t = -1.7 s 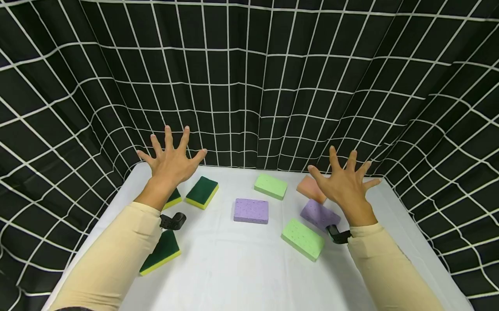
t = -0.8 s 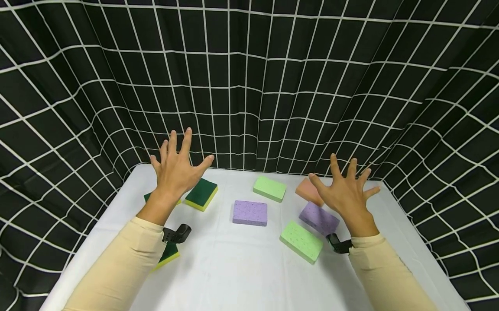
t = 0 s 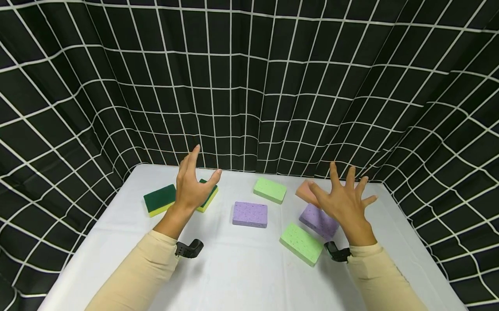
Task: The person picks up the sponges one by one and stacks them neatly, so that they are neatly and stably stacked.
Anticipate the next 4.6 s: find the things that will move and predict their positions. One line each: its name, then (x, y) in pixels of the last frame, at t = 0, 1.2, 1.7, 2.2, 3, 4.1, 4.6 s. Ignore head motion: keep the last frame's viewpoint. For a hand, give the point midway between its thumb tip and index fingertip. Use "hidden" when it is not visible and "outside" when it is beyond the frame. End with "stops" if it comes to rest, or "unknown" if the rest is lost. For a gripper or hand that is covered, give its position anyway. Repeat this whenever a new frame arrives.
left hand: (214, 158) (242, 196) (244, 203) (245, 208) stops
right hand: (328, 172) (324, 180) (323, 184) (329, 186) (339, 213) (317, 250) (319, 245)

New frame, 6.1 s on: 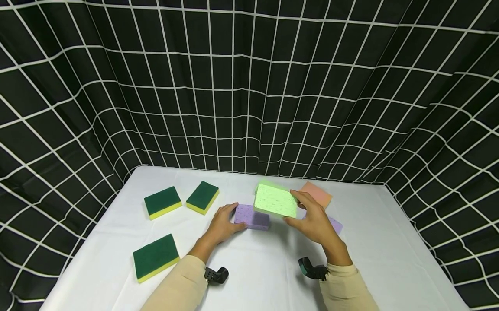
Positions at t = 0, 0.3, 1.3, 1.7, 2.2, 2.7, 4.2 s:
light green sponge: (276, 200) (267, 202) (255, 209) stops
right hand: (292, 205) (283, 205) (269, 211) stops

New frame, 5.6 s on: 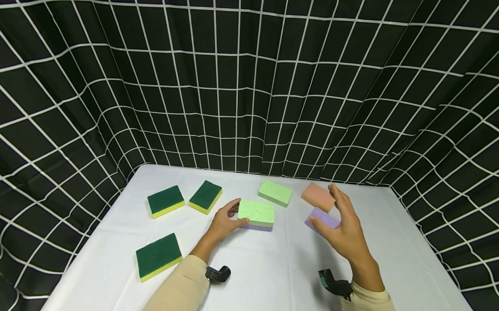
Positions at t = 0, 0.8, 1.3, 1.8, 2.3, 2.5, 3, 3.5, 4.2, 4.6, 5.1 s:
purple sponge: (322, 221) (322, 221) (322, 221) (322, 221) (327, 226) (326, 226) (329, 224) (334, 217) (322, 204) (302, 199) (282, 196)
right hand: (327, 202) (357, 211) (351, 220) (346, 226) (343, 231) (343, 232) (349, 231) (353, 223) (343, 211) (322, 203) (302, 200)

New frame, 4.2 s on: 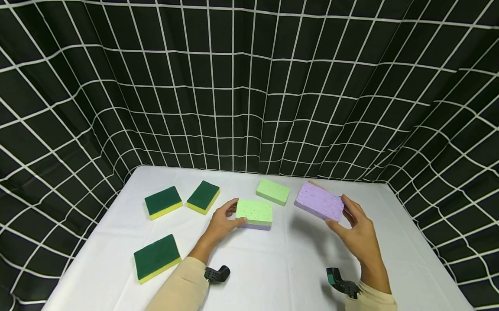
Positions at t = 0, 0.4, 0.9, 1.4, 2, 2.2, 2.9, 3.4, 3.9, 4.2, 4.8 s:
purple sponge: (319, 202) (299, 198) (279, 194) (267, 196) (257, 203) stops
right hand: (340, 208) (319, 201) (300, 198) (286, 198) (276, 204) stops

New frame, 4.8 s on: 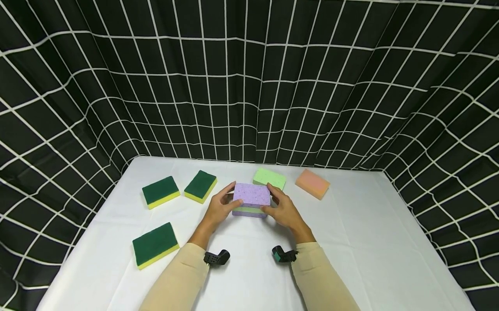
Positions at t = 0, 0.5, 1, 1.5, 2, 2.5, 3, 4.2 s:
right hand: (270, 196) (273, 190) (288, 169) (293, 164) (288, 174) (285, 179) (284, 181) (289, 181)

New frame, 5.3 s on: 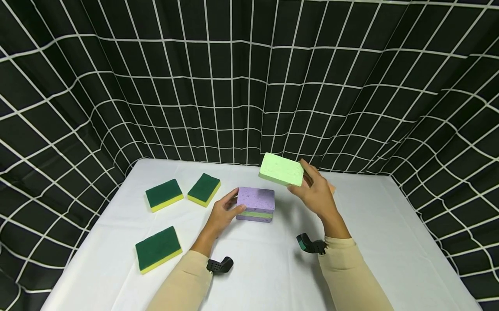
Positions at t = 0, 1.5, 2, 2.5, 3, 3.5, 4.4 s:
light green sponge: (281, 170) (256, 192) stops
right hand: (300, 173) (274, 191) (273, 193) (273, 194) (273, 194) (273, 194) (294, 177)

